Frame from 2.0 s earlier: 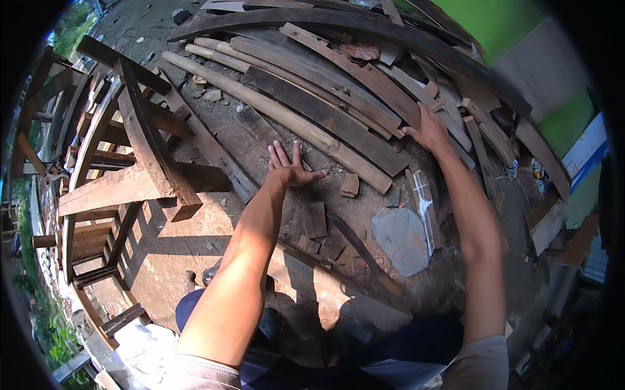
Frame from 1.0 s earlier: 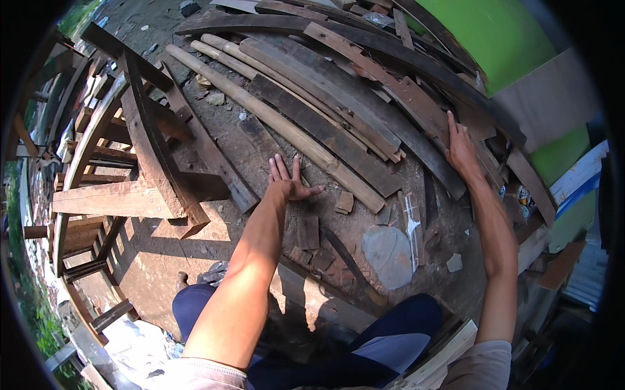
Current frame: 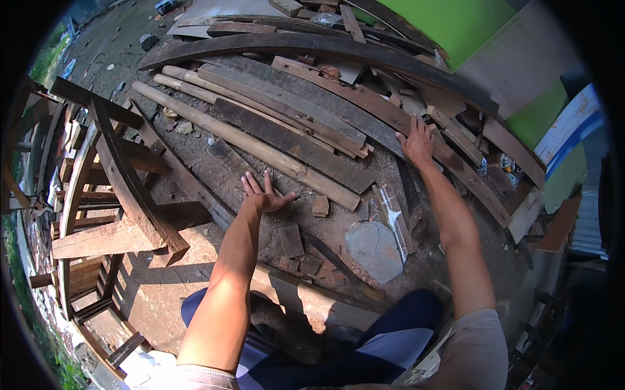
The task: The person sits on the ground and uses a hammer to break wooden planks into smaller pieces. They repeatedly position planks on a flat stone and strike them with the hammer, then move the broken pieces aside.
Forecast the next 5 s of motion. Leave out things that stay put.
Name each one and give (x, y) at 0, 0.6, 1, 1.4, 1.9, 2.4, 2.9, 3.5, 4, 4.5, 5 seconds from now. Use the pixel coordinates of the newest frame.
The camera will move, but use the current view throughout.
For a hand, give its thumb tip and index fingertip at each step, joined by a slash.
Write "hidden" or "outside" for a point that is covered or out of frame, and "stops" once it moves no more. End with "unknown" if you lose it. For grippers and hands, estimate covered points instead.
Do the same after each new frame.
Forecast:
long grey-brown wooden beam: (342, 107) (342, 107) (342, 107) (342, 107) (342, 107) (342, 107) (342, 107) (355, 127) (296, 203) (293, 213) (304, 212)
left hand: (296, 196)/(265, 172) (311, 177)/(270, 155) (343, 180)/(312, 134) (348, 173)/(316, 127) (337, 186)/(315, 132) (345, 172)/(321, 122) (344, 171)/(320, 121) (340, 181)/(313, 134) (274, 157)/(283, 157) (289, 162)/(314, 155) (295, 157)/(341, 137)
right hand: (397, 136)/(416, 114) (389, 147)/(417, 116) (392, 147)/(420, 116) (393, 148)/(420, 117) (391, 146)/(418, 115) (387, 152)/(402, 129) (400, 144)/(401, 131) (400, 160)/(404, 142) (344, 220)/(358, 197) (405, 272)/(409, 253) (409, 261)/(433, 234)

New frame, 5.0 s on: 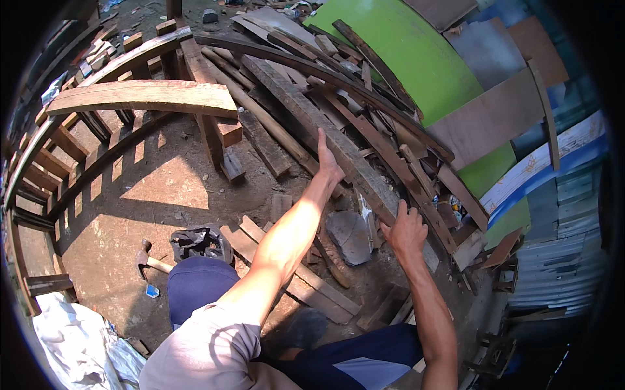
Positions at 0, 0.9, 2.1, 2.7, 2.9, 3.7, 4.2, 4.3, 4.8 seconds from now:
long grey-brown wooden beam: (337, 144) (340, 149) (350, 135) (198, 107) (156, 158) (198, 237) (245, 220) (245, 221) (249, 224)
left hand: (321, 128)/(349, 130) (341, 145)/(319, 151) (392, 179)/(379, 179) (330, 162)/(318, 170) (301, 189)/(289, 191) (255, 224)/(251, 225) (196, 215)/(198, 216) (192, 214)/(194, 214) (199, 216)/(200, 215)
right hand: (385, 226)/(404, 202) (373, 233)/(398, 208) (406, 264)/(429, 247) (383, 209)/(403, 186) (363, 209)/(379, 181) (339, 236)/(347, 208) (304, 237)/(321, 212) (336, 221)/(352, 209) (354, 230)/(363, 222)

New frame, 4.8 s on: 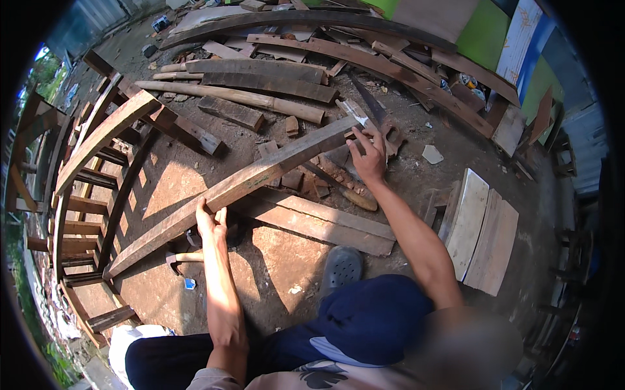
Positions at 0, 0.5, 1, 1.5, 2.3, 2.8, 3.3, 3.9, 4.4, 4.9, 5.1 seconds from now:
long grey-brown wooden beam: (239, 182) (229, 199) (219, 187) (201, 198) (179, 217) (199, 203) (183, 212) (156, 200) (156, 202) (168, 209) (172, 213)
left hand: (202, 197)/(206, 198) (206, 209)/(212, 207) (195, 195)/(205, 196) (218, 178)/(227, 178) (158, 221)/(176, 217) (168, 214)/(192, 199) (170, 237)/(179, 198) (144, 216)/(160, 200) (139, 215)/(154, 206) (152, 230)/(177, 210) (164, 244)/(176, 218)
right hand: (348, 142)/(354, 129) (359, 151)/(367, 150) (385, 126)/(406, 117) (265, 173)/(242, 158) (261, 173)/(272, 153) (313, 147)/(309, 122) (328, 111)/(312, 95) (314, 105)/(305, 83) (316, 104)/(327, 102) (321, 104)/(326, 95) (330, 107)/(331, 88)

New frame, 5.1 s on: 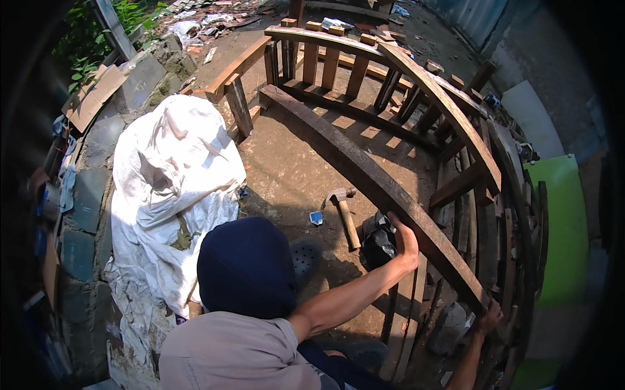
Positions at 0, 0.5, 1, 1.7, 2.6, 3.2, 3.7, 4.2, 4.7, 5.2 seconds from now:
long grey-brown wooden beam: (391, 197) (394, 196) (394, 201) (502, 65) (511, 162) (457, 296) (409, 279) (416, 282) (419, 277) (413, 279)
claw hammer with wooden handle: (346, 215) (346, 215) (346, 215) (346, 215) (346, 215) (346, 215) (346, 215) (346, 215) (346, 215) (334, 206)
left hand: (389, 212)/(397, 208) (382, 202)/(397, 193) (382, 203)/(402, 209) outside unknown
right hand: (485, 306)/(492, 299) (483, 303)/(492, 296) (483, 299)/(487, 296) (549, 201)/(536, 214) (537, 219)/(524, 214) (473, 334)/(467, 334) (475, 324)/(471, 328) (472, 308)/(471, 307) (464, 297)/(460, 298) (463, 293)/(460, 299)

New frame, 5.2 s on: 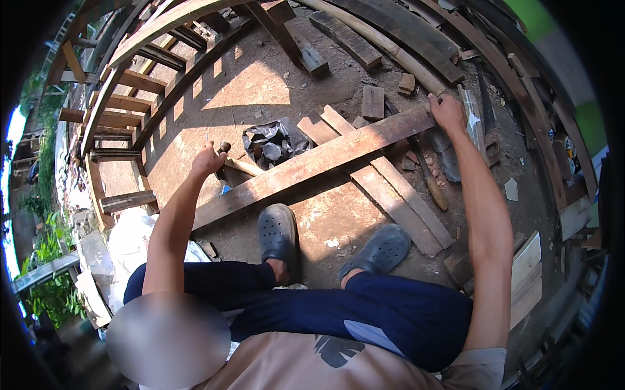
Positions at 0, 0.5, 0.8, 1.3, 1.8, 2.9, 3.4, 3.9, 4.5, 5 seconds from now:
long grey-brown wooden beam: (293, 171) (293, 171) (293, 171) (293, 171) (333, 159) (312, 157) (313, 170) (322, 176) (322, 158) (316, 160)
claw hammer with wooden handle: (237, 165) (236, 166) (227, 157) (254, 99) (476, 150) (457, 179) (460, 178) (468, 178) (446, 175) (441, 173)
left hand: (223, 152)/(211, 147) (230, 154)/(216, 151) (215, 143)/(209, 152) (273, 71)/(244, 70) (419, 99)/(390, 90) (383, 142)/(376, 120) (394, 159)/(375, 130) (400, 179)/(388, 141) (388, 153)/(376, 122) (387, 154)/(376, 121)
right hand: (430, 95)/(438, 103) (457, 96)/(458, 106) (442, 78)/(446, 86) (347, 92)/(348, 71) (453, 133)/(469, 137) (455, 147)/(452, 152) (452, 154)/(452, 158) (463, 156)/(464, 158) (440, 153)/(439, 162) (440, 151)/(440, 157)

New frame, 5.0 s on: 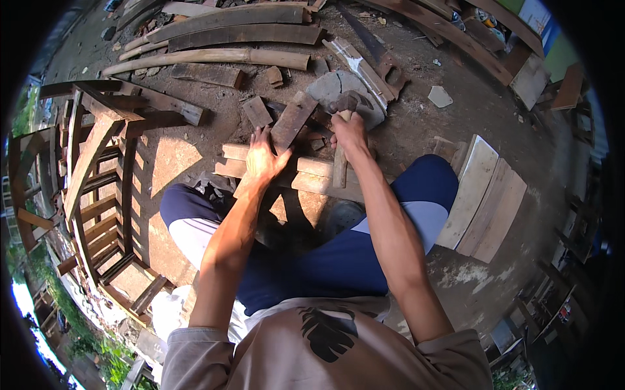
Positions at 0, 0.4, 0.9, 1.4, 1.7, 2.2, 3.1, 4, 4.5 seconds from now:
long grey-brown wooden beam: (244, 187) (232, 188) (238, 183) (239, 180) (239, 181) (236, 182) stops
claw hammer with wooden handle: (343, 136) (336, 142) (316, 140) (317, 140) (314, 138) (315, 142) (313, 142) (318, 134) (323, 123)
left hand: (291, 148)/(267, 127) (276, 148)/(250, 126) (279, 148)/(253, 129) (279, 148)/(252, 130) (280, 148)/(254, 130) (277, 148)/(252, 131) (262, 136)/(251, 129) stops
right hand: (332, 116)/(338, 120) (324, 125)/(329, 128) (305, 126)/(309, 129) (306, 122)/(311, 126) (309, 120)/(313, 123) (305, 126)/(308, 127) (304, 125)/(307, 125) (314, 114)/(316, 118) (319, 105)/(322, 105)

